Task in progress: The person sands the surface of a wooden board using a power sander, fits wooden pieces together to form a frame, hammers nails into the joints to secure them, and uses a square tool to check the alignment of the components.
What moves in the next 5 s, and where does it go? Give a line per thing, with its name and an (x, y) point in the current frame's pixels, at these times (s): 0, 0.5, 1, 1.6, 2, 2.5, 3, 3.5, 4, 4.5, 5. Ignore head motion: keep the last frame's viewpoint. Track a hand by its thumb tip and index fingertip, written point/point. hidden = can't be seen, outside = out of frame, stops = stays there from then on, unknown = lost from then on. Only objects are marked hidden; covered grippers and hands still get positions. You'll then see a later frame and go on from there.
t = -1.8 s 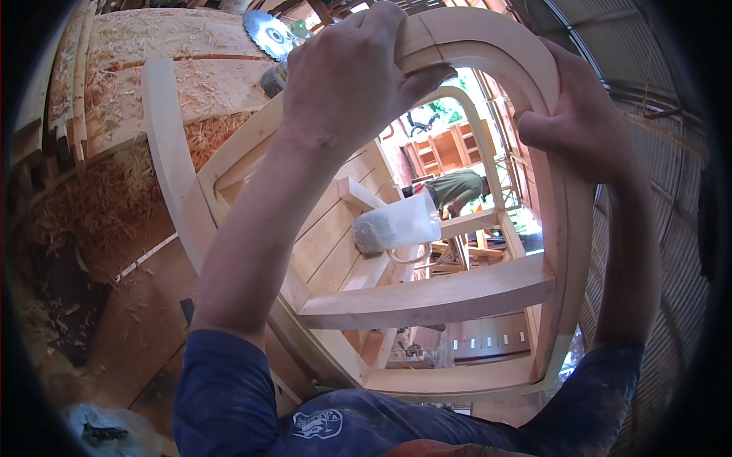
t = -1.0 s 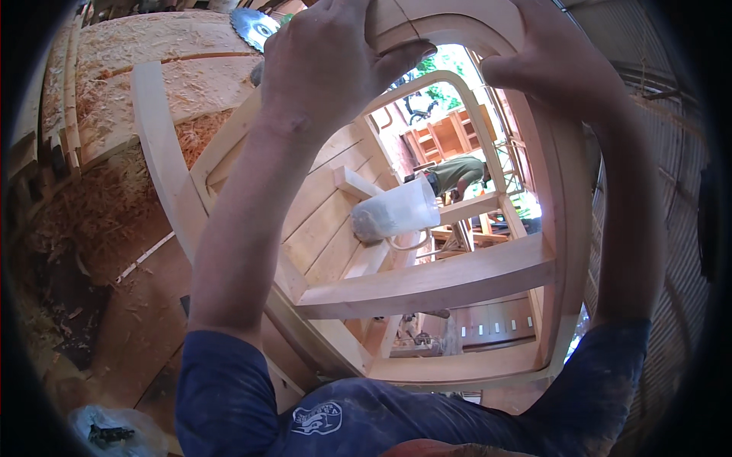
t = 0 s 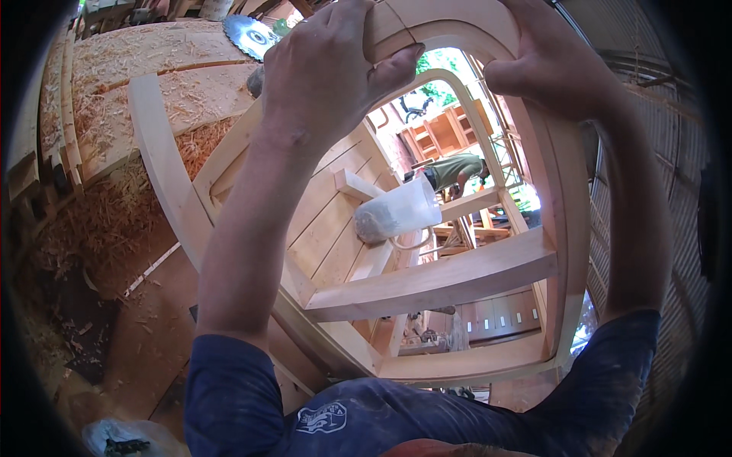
left hand: (412, 55)/(363, 25) (411, 57)/(364, 25) (407, 56)/(361, 22) (412, 54)/(364, 17) (418, 57)/(364, 13) (419, 57)/(369, 15) (406, 58)/(366, 15) (393, 52)/(354, 9) (315, 26)/outside (159, 278)/(128, 266) (529, 448)/outside
right hand: (497, 78)/(472, 42) (490, 87)/(466, 38) (491, 82)/(465, 35) (492, 82)/(464, 40) (486, 84)/(469, 34) (492, 85)/(473, 33) (490, 88)/(470, 27) (623, 227)/(638, 153) (592, 311)/(605, 293) (485, 289)/(485, 284) (435, 304)/(434, 293)

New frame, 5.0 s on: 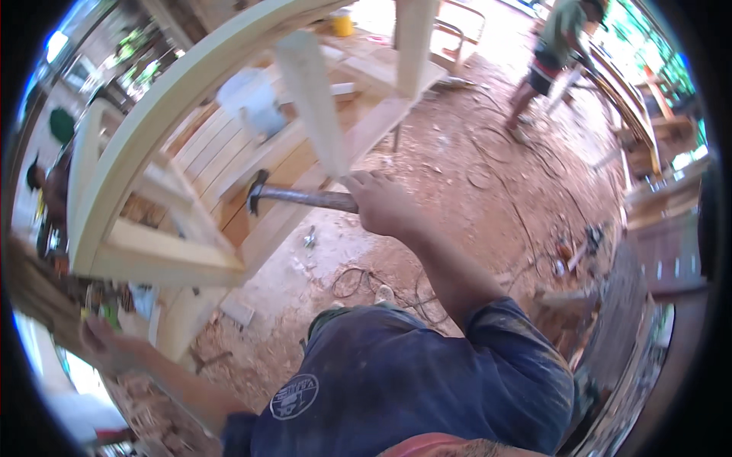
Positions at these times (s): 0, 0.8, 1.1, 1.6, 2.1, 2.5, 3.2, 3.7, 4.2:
claw hammer with wooden handle: (320, 200) (337, 224) (389, 202) (362, 152) (334, 140) (387, 133) (388, 159) (374, 184) (356, 179)
short pale wooden slat: (315, 103) (320, 108) (303, 112) (297, 109) (297, 109) (305, 110) (314, 118) (300, 113) (304, 89)
left hand: (89, 318)/(87, 317) (291, 59)/(247, 39) (284, 56)/(285, 15) (298, 19)/(267, 9) outside/(270, 19) (294, 37)/(261, 17) (312, 51)/(277, 26) (272, 64)/(248, 13) (301, 14)/(262, 13)
right hand: (363, 203)/(353, 185) (355, 268)/(355, 258) (373, 228)/(379, 226) (344, 162)/(356, 159) (335, 147)/(349, 146) (356, 150)/(358, 152) (397, 153)/(396, 149) (388, 172)/(388, 168) (371, 179)/(374, 167)

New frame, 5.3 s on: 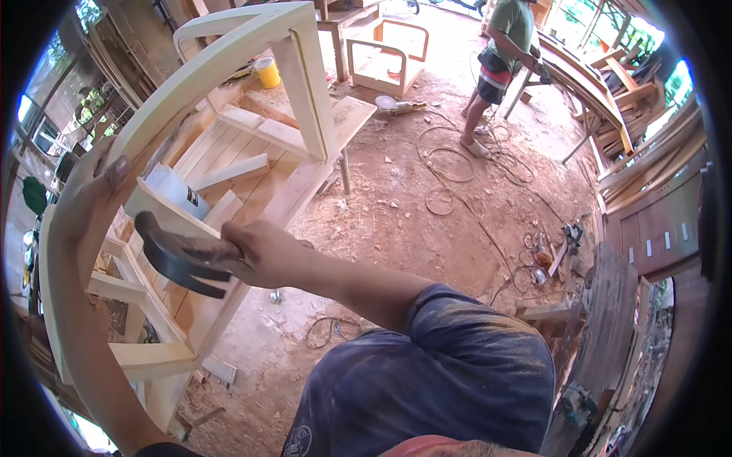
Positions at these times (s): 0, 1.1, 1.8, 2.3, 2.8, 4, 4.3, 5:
claw hammer with wooden handle: (200, 251) (309, 261) (287, 239) (221, 218) (265, 234) (292, 274) (224, 216) (237, 198)
short pale wooden slat: (172, 219) (172, 219) (172, 219) (172, 219) (185, 235) (194, 230) stops
left hand: (121, 150)/(131, 137) (148, 211)/(134, 163) (132, 142)/(132, 144) (124, 143)/(139, 144) (144, 188)/(132, 150) (144, 162)/(128, 148) (141, 140)/(126, 136) (155, 179)/(152, 154)
right hand: (222, 266)/(237, 248) (318, 255)/(315, 251) (257, 254)/(256, 234) (227, 242)/(237, 232) (263, 243)/(269, 238) (286, 263)/(292, 252) (230, 243)/(246, 232) (229, 230)/(241, 223)

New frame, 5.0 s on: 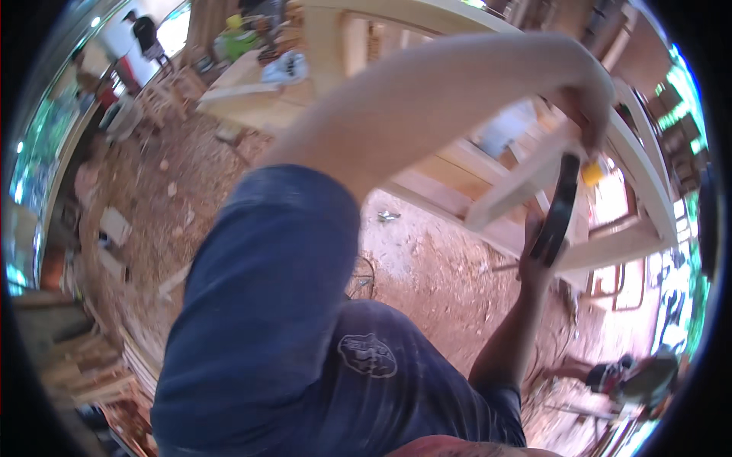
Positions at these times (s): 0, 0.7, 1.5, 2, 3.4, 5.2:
claw hammer with wooden handle: (554, 223) (491, 265) (523, 275) (547, 214) (490, 263) (422, 258)
left hand: (584, 157)/(588, 137) (597, 140)/(590, 107) (611, 144)/(592, 101) (610, 131)/(585, 99) (583, 153)/(594, 116) (575, 131)/(584, 90)
right hand: (527, 219)/(528, 225) (494, 270)/(497, 268) (514, 246)/(525, 254) (532, 205)/(535, 208) (492, 265)/(495, 263) (420, 263)/(423, 265)

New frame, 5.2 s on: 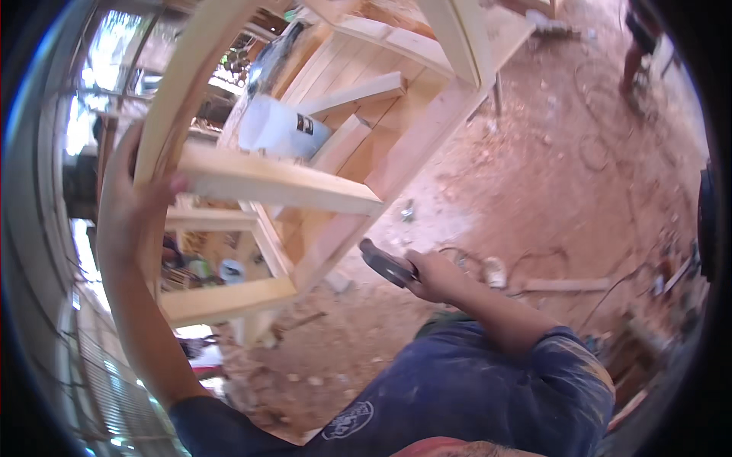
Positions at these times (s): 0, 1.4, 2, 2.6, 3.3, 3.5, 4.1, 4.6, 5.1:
claw hammer with wooden handle: (400, 270) (386, 253) (289, 223) (288, 216) (292, 234) (306, 195) (316, 236) (354, 205) (452, 243)
left hand: (180, 175)/(162, 118) (171, 167)/(177, 140) (159, 122)/(179, 136) (140, 117)/(186, 118) (160, 117)/(186, 111) (185, 136)/(195, 99) (184, 167)/(177, 111) (219, 172)/(211, 104) (221, 103)/(228, 62)
right hand: (402, 276)/(410, 268) (385, 247)/(374, 254) (270, 241)/(281, 235) (268, 233)/(285, 245) (264, 250)/(280, 253) (264, 220)/(292, 191) (283, 247)/(284, 206) (337, 221)/(343, 188) (449, 256)/(461, 247)

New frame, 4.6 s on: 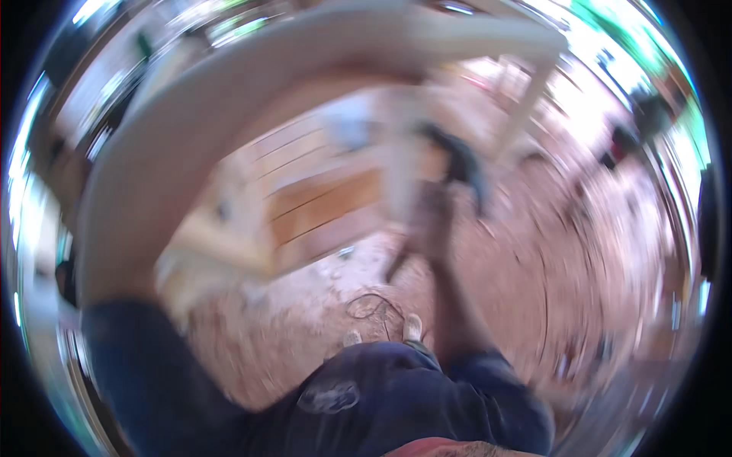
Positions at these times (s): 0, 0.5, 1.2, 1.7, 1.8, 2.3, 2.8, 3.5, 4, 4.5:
claw hammer with wooden handle: (435, 194) (441, 268) (467, 249) (460, 248) (461, 249) (467, 250) (466, 256) (465, 257) (465, 260) (476, 258)
left hand: (423, 101)/(426, 57) (432, 63)/(433, 43) (418, 63)/(414, 51) (421, 65)/(420, 64) (420, 59)/(418, 57) (429, 67)/(424, 58) (436, 64)/(427, 55) (437, 54)/(425, 40) (440, 58)/(428, 43) (448, 62)/(442, 46)
right hand: (417, 199)/(425, 179) (435, 277)/(445, 273) (463, 259)/(460, 250) (458, 259)/(453, 249) (459, 262)/(454, 250) (465, 261)/(461, 250) (461, 271)/(458, 259) (460, 275)/(456, 261) (457, 277)/(453, 265) (434, 288)/(430, 274)

